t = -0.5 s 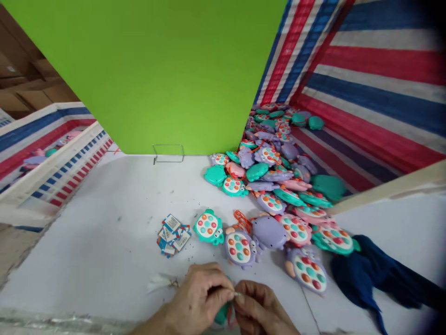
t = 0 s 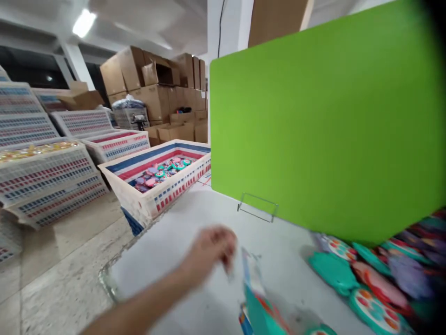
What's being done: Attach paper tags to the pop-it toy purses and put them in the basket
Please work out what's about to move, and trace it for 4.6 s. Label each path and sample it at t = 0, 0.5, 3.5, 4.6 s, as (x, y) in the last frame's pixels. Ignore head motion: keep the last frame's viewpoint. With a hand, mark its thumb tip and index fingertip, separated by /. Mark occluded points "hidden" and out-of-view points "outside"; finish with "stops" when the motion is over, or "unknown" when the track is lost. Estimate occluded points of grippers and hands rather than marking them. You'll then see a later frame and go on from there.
white and blue paper tag: hidden hidden (276, 321) outside
left hand: (256, 259)/(256, 276) outside (274, 323)/(268, 329) outside

